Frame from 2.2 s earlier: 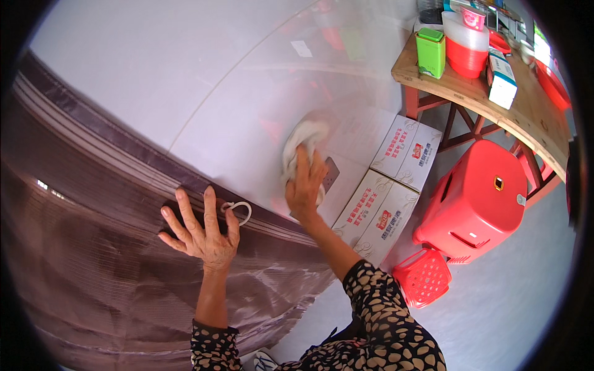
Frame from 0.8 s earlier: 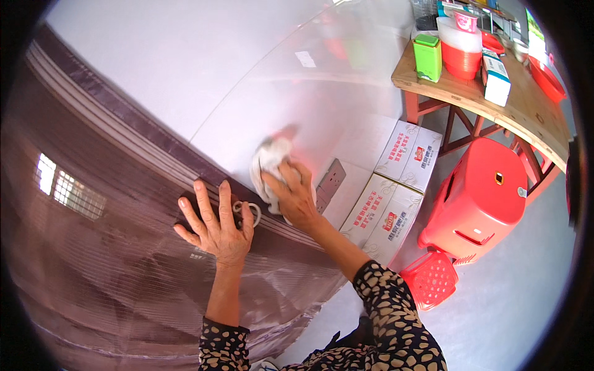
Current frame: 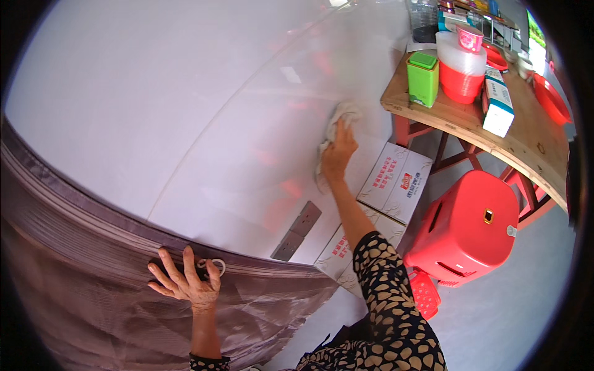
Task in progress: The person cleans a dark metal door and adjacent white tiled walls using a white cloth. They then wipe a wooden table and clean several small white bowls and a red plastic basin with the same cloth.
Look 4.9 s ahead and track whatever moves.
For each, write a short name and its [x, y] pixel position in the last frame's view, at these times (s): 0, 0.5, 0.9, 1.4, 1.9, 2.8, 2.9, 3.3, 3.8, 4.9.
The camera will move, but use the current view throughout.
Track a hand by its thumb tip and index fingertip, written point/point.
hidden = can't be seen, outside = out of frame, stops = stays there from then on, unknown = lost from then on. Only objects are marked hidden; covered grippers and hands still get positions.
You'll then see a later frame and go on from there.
white cloth: [338, 128] [309, 130] [355, 127] [344, 186] [335, 201] [349, 210] [335, 226] [305, 248] [348, 196] [298, 254]
left hand: [207, 262]/[185, 248] [243, 266]/[228, 250] [244, 261]/[231, 247] [245, 258]/[233, 243] [235, 275]/[228, 264] [233, 275]/[229, 266] [236, 271]/[234, 263] [241, 268]/[241, 260] [238, 272]/[236, 266] [244, 265]/[245, 260]
right hand: [331, 144]/[335, 121] [309, 151]/[305, 134] [355, 140]/[359, 119] [337, 200]/[345, 182] [326, 217]/[336, 197] [343, 212]/[357, 198] [335, 228]/[347, 213] [300, 263]/[311, 244] [347, 204]/[353, 188] [292, 268]/[298, 254]

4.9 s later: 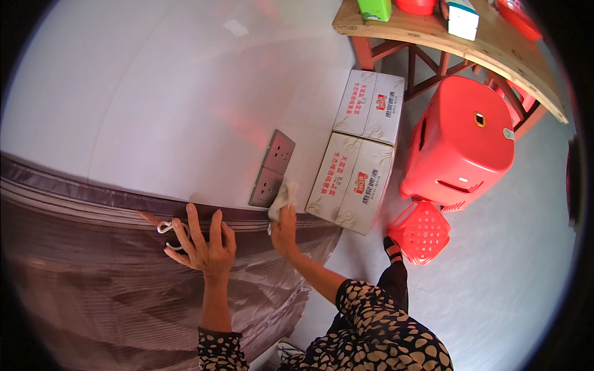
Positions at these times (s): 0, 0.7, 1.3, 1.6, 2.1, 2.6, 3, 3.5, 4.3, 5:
white cloth: [282, 200] [313, 132] [264, 53] [287, 12] [326, 17] outside [155, 34] [77, 57] [112, 146] [235, 158]
left hand: [218, 221]/[218, 214] [218, 230]/[217, 223] [218, 235]/[209, 223] [224, 237]/[208, 225] [235, 243]/[214, 227] [230, 236]/[216, 223] [233, 229]/[222, 215] [234, 225]/[226, 211] [231, 223]/[228, 213] [220, 220]/[218, 211]
right hand: [279, 218]/[281, 199] [314, 136]/[317, 124] [267, 77]/[267, 53] [287, 27]/[293, 11] [321, 11]/[325, 13] outside [161, 67]/[146, 45] [90, 72]/[74, 56] [127, 169]/[98, 153] [235, 173]/[237, 165]

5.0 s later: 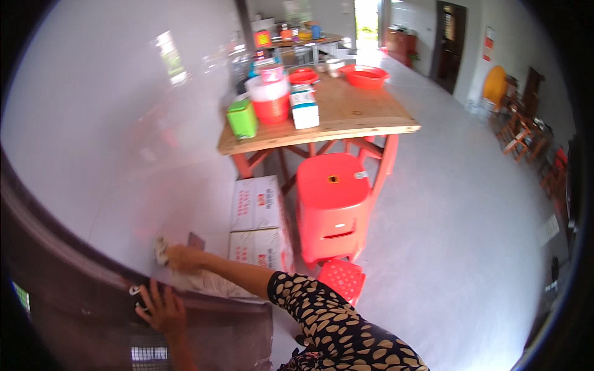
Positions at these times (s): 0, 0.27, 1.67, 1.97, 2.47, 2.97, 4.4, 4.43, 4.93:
white cloth: [167, 254] [232, 224] [339, 194] [346, 211] [400, 125] [379, 125] [377, 119] [377, 118] [356, 101]
left hand: [167, 297]/[164, 290] [171, 294]/[169, 284] [322, 254]/[319, 251] [347, 224]/[341, 218] [362, 210]/[350, 199] [360, 194]/[349, 182] [355, 128]/[349, 120] stops
right hand: [170, 264]/[169, 259] [229, 220]/[223, 216] [340, 200]/[337, 190] [357, 217]/[350, 210] [404, 129]/[404, 119] [385, 130]/[379, 124] [387, 124]/[377, 117] [385, 123]/[376, 116] [359, 104]/[353, 98]

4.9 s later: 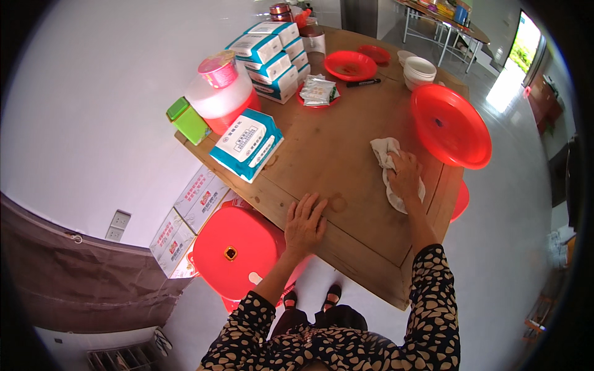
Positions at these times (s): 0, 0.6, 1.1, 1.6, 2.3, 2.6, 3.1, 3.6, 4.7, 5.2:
white cloth: [390, 162] [322, 185] [353, 246] [329, 229] [275, 194] [321, 221] [364, 239] [293, 209] [411, 251] [432, 202]
left hand: [322, 220]/[324, 201] [331, 221]/[315, 193] [329, 223]/[320, 198] [289, 235]/[282, 208] [255, 258]/[240, 236] [243, 266]/[232, 248] [244, 265]/[233, 248] [242, 266]/[231, 249] [240, 262]/[231, 247] [332, 263]/[332, 245]
right hand: [391, 170]/[391, 154] [329, 197]/[320, 181] [355, 263]/[353, 246] [332, 247]/[331, 231] [276, 209]/[275, 190] [324, 238]/[323, 219] [357, 246]/[365, 231] [295, 224]/[293, 209] [406, 261]/[415, 246] [427, 211]/[435, 200]

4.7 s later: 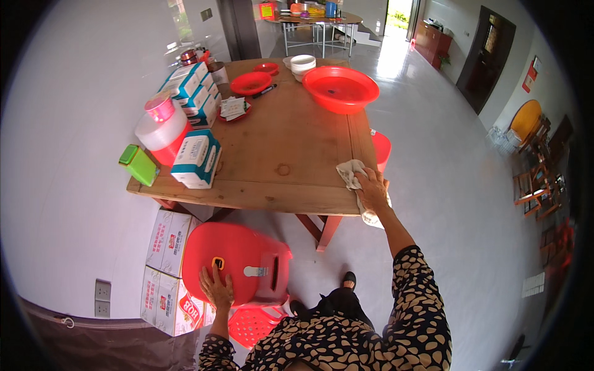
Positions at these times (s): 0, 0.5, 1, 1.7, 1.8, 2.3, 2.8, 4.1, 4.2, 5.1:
white cloth: [356, 181] [351, 144] [361, 140] [375, 224] [397, 231] [332, 174] [334, 137] [286, 120] [281, 116] [293, 167]
left hand: [228, 276]/[213, 266] [302, 218]/[293, 200] [325, 184]/[310, 173] [337, 183]/[326, 176] [336, 183]/[325, 176] [321, 182]/[314, 175] [318, 184]/[309, 181] [314, 191]/[295, 190] [315, 189]/[295, 188] [311, 188]/[287, 191]
right hand: [358, 191]/[356, 175] [351, 152]/[352, 141] [358, 136]/[369, 131] [368, 207]/[379, 202] [381, 225]/[382, 214] [329, 198]/[322, 176] [329, 150]/[327, 132] [278, 128]/[274, 112] [271, 125]/[269, 109] [304, 180]/[284, 171]

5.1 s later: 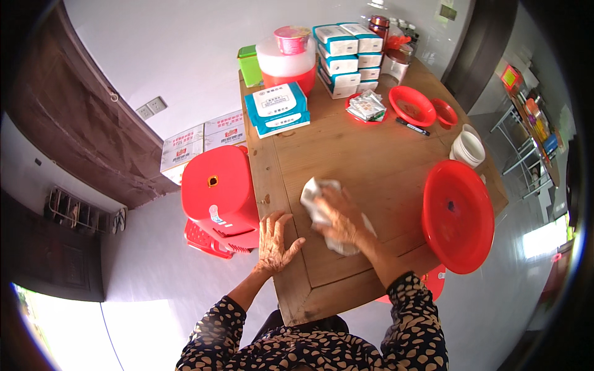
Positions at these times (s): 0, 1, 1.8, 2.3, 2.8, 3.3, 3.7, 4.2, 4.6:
white cloth: [325, 209] [273, 206] [401, 256] [363, 295] [460, 277] [461, 275] [461, 279] [472, 301] [481, 312]
large red plastic basin: [458, 216] [458, 216] [458, 216] [458, 216] [456, 218] [454, 218] [453, 225] [461, 261] [460, 282]
left hand: [304, 239]/[289, 215] [304, 250]/[290, 224] [307, 261]/[307, 244] [391, 228]/[382, 214] [425, 212]/[416, 209] [415, 222]/[416, 210] [418, 237]/[420, 223] [422, 283]/[425, 261] [413, 311]/[411, 286]
right hand: [316, 227]/[315, 201] [268, 225]/[263, 207] [392, 255]/[411, 244] [355, 308]/[362, 300] [474, 249]/[469, 254] [477, 246]/[471, 240] [476, 249]/[469, 245] [481, 274]/[476, 267] [488, 285]/[485, 276]

